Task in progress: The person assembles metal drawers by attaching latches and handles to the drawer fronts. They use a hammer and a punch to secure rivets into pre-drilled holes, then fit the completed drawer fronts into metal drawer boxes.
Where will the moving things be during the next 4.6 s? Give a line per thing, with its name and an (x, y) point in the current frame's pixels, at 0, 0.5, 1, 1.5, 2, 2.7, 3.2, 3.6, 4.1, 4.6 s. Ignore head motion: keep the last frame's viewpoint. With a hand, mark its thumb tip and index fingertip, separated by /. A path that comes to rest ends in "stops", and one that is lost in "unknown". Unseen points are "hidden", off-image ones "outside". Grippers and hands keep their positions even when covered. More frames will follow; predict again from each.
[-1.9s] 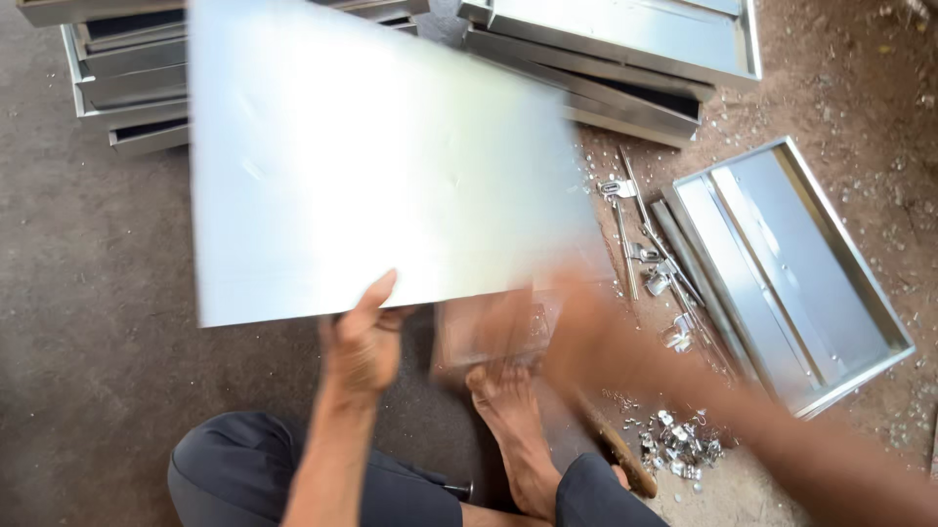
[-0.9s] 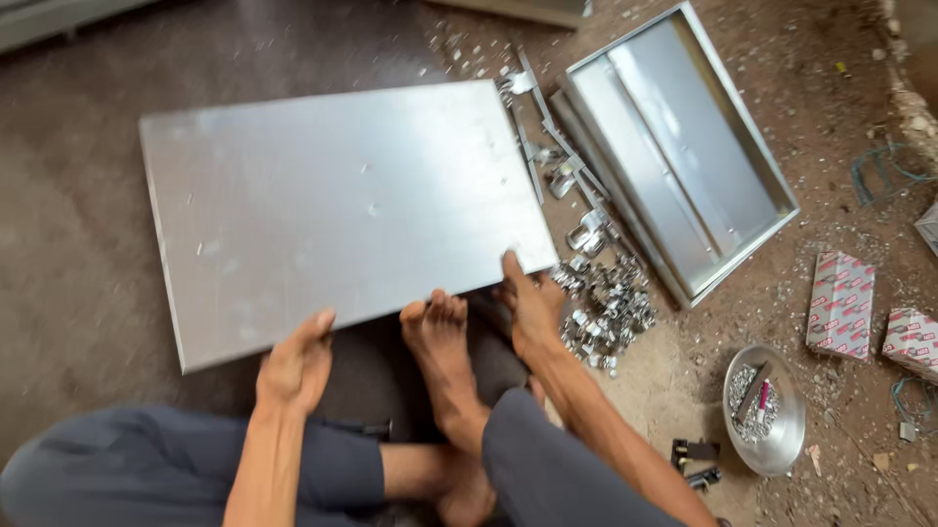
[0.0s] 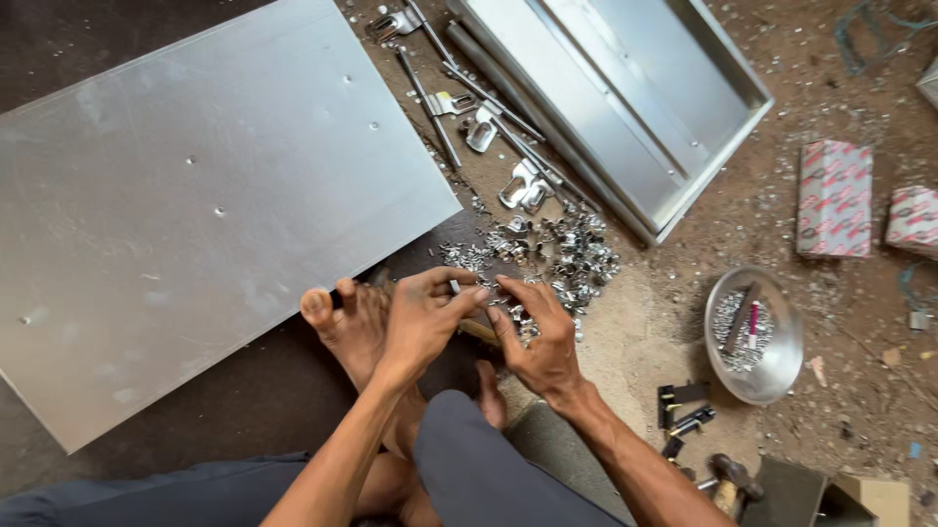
wooden-handled hammer: (478, 331) (505, 312) (503, 316) (492, 320) (484, 358) (501, 364) stops
small steel latch catch: (456, 285) (442, 280) (429, 275) (431, 270) (429, 288) stops
left hand: (482, 286)/(478, 268) (422, 285)/(421, 269) (420, 291)/(420, 273) (409, 294)/(409, 273) (413, 329)/(401, 292) (418, 409)/(404, 380) (400, 427)/(392, 398) (346, 359)/(337, 327) (527, 319)/(527, 322) (418, 300)/(428, 313)
right hand: (488, 317)/(495, 288) (527, 345)/(533, 327) (517, 364)/(515, 334) (509, 364)/(502, 344) (518, 397)/(516, 362) (354, 332)/(349, 312) (321, 322)/(355, 323) (502, 333)/(504, 294) (599, 286)/(605, 290) (449, 290)/(450, 271)

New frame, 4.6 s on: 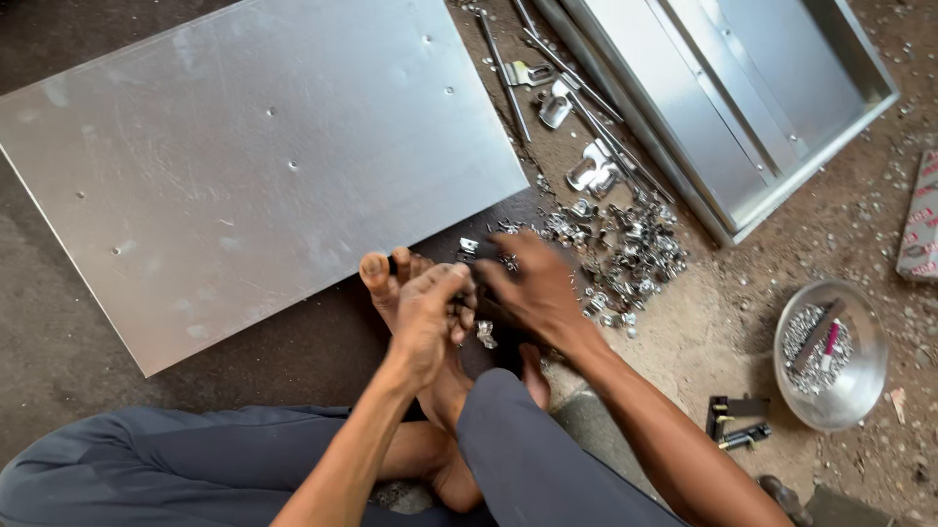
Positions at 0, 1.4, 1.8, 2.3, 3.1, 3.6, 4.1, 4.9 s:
flat steel drawer front panel: (267, 168) (267, 168) (267, 168) (267, 168) (296, 171) stops
steel latch bolt with handle: (591, 167) (591, 167) (591, 167) (591, 158) (706, 129) (425, 211) (420, 221) (406, 311)
small steel guide bracket: hidden hidden hidden hidden (297, 253) (343, 247) (340, 250) (412, 337)
small steel guide bracket: hidden hidden hidden hidden (366, 221) (366, 221) (366, 221) (394, 250)
left hand: (466, 269)/(473, 283) (478, 285)/(483, 285) (485, 282)/(487, 282) (407, 239)/(415, 223) (111, 226)/(103, 264) (315, 265)/(290, 229) (346, 247)/(326, 219) (344, 257)/(352, 204)
right hand: (495, 263)/(498, 244) (539, 355)/(530, 343) (545, 349)/(543, 343) (570, 172)/(596, 203) (727, 141)/(715, 161) (436, 249)/(427, 249) (444, 252)/(429, 261) (443, 298)/(444, 319)

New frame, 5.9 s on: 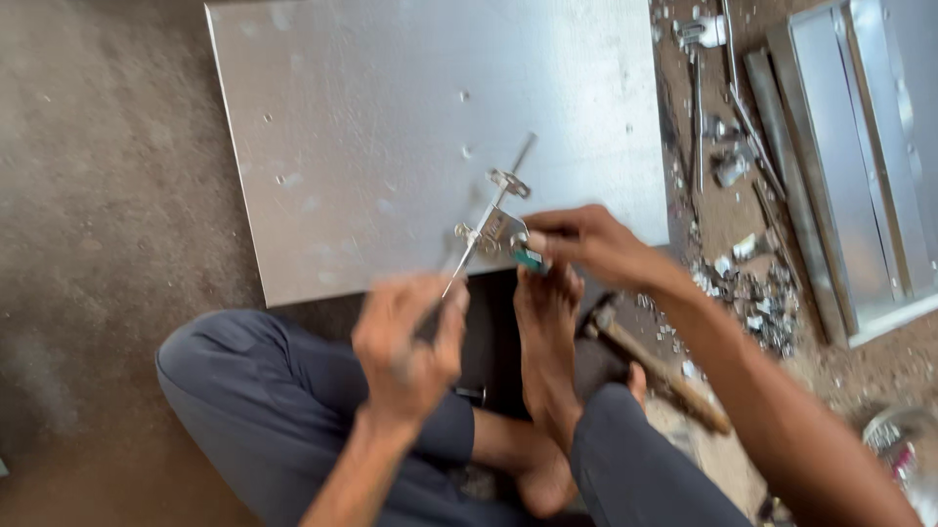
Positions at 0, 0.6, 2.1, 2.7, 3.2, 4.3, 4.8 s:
purple marker pen: hidden hidden (517, 260) (518, 258) (518, 260) (509, 274) (491, 276)
small steel guide bracket: (476, 239) (476, 248) (483, 255) stops
small steel guide bracket: (510, 183) (465, 189) (474, 167) stops
left hand: (460, 291)/(458, 268) (463, 221)/(443, 194) (484, 246)/(465, 148) (486, 246)/(466, 151) (486, 247)/(466, 151) (486, 265)/(472, 155) (483, 263)/(470, 154)
right hand: (529, 240)/(517, 221) (531, 245)/(500, 215) (519, 266)/(515, 246) (513, 265)/(511, 250) (513, 268)/(509, 249) (503, 277)/(498, 263) (490, 281)/(485, 263)

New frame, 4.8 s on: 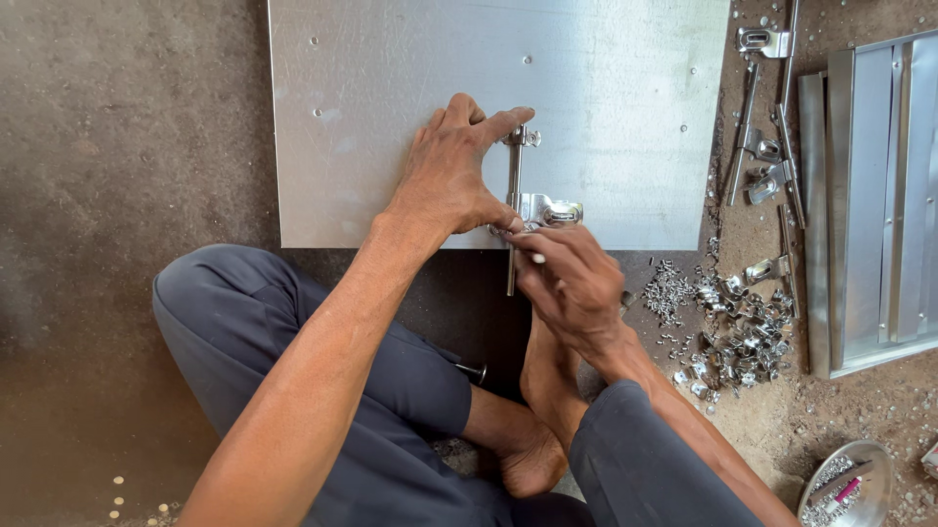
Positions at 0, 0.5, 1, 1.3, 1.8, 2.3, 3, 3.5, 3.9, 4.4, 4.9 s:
steel latch bolt with handle: (531, 208) (533, 204) (526, 206) (522, 206) (526, 210) (534, 211) (519, 180) (519, 180) (519, 190) (442, 269) (473, 286)
purple marker pen: (528, 250) (566, 135) (548, 152) (529, 151) (570, 186) (610, 220) (584, 227) (593, 211) (655, 270) hidden hidden
small steel latch catch: hidden hidden hidden hidden hidden hidden (565, 206) (565, 207) (566, 209) (594, 231) hidden
small steel guide bracket: (514, 230) (525, 228) (518, 229) (514, 230) (508, 232) (524, 229) hidden hidden hidden hidden (450, 292)
small steel guide bracket: (520, 138) (529, 137) (523, 139) (522, 139) (520, 138) (530, 136) (524, 128) (524, 128) (528, 127) (500, 281) (515, 277)
left hand: (513, 236)/(526, 118) (519, 233)/(529, 130) (525, 234)/(527, 138) (520, 235)/(531, 138) (520, 238)/(524, 138) (520, 214)/(520, 132) (556, 229)/(555, 204) (555, 228)/(556, 202) (545, 211)/(540, 148) (479, 306)/(508, 269) (394, 194)/(416, 207)
right hand: (524, 255)/(524, 236) (564, 138)/(563, 126) (547, 158)/(546, 142) (523, 164)/(525, 141) (588, 169)/(586, 160) (593, 216)/(573, 220) (588, 235)/(589, 216) (592, 217)/(591, 202) (640, 280)/(644, 258) (613, 251)/(619, 238) (694, 247)/(674, 249)

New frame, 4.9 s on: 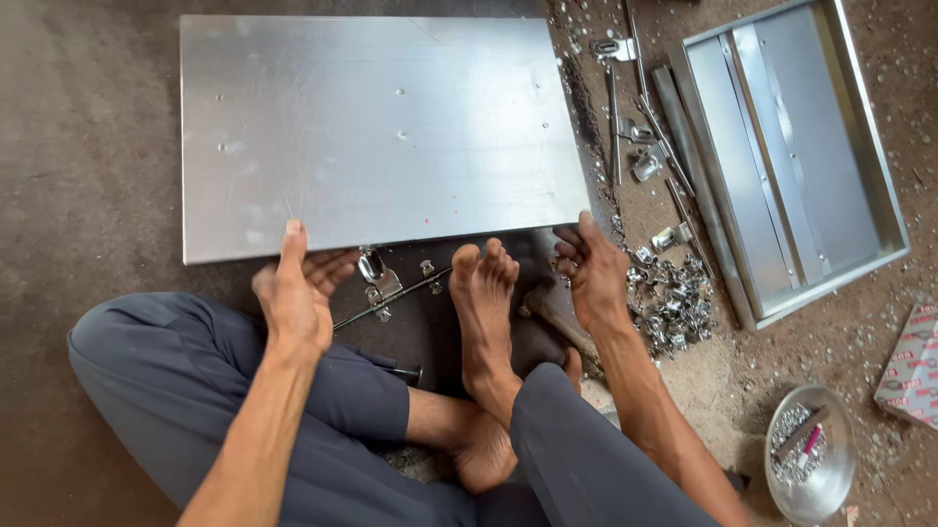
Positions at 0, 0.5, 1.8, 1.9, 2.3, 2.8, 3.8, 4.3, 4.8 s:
flat steel drawer front panel: (378, 135) (414, 118) stops
wooden-handled hammer: (564, 328) (564, 328) (574, 303) (573, 300) (616, 269) (677, 248) (634, 289) (590, 261) (659, 253)
steel punch: (405, 373) (405, 373) (397, 206) (443, 205) (452, 211) (448, 191) (478, 189) (480, 156) (503, 166)
left hand: (295, 219)/(326, 230) (343, 203)/(368, 221) (428, 224)/(431, 210) (452, 211)/(452, 201) (444, 218)/(451, 205) (450, 206)/(454, 192) (469, 203)/(474, 189) (481, 170)/(482, 160) (492, 177)/(498, 163)
right hand: (589, 219)/(578, 226) (632, 181)/(635, 202) (599, 377)/(600, 344) (600, 373)/(599, 339) (628, 344)/(615, 306) (660, 348)/(647, 312) (624, 336)/(618, 309) (602, 320)/(599, 292) (647, 311)/(636, 291)

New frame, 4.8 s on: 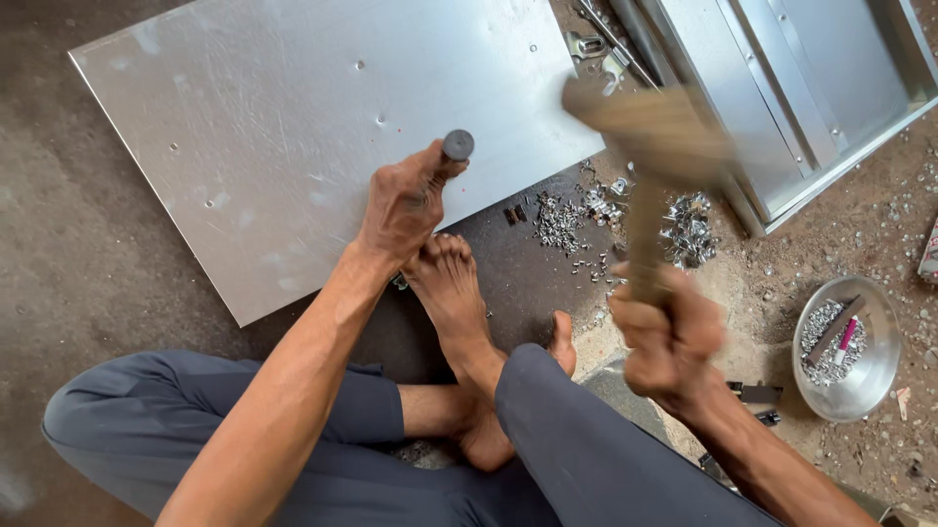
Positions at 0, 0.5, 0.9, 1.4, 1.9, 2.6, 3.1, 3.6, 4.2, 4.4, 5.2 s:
wooden-handled hammer: (646, 212) (596, 211) (671, 231) (595, 161) (610, 118) (512, 142) (475, 181) (690, 95) (576, 283) (558, 291) (557, 286)
steel punch: (454, 152) (437, 138) (464, 158) (405, 130) (185, 196) (375, 99) (385, 120) (407, 99) (333, 160) (361, 338) (404, 347)
left hand: (453, 161)/(455, 144) (442, 145)/(448, 127) (462, 173)/(469, 150) (401, 159)/(415, 133) (206, 189)/(213, 179) (388, 119)/(380, 108) (379, 123)/(376, 104) (409, 108)/(406, 91) (350, 169)/(353, 166) (375, 321)/(367, 305) (367, 341)/(346, 285)
right hand: (633, 290)/(620, 267) (607, 286)/(597, 265) (637, 301)/(630, 282) (610, 234)/(607, 243) (595, 187)/(608, 186) (526, 238)/(522, 204) (524, 239)/(523, 208) (575, 233)/(580, 190) (592, 323)/(597, 288) (594, 329)/(599, 295) (626, 222)/(626, 205)

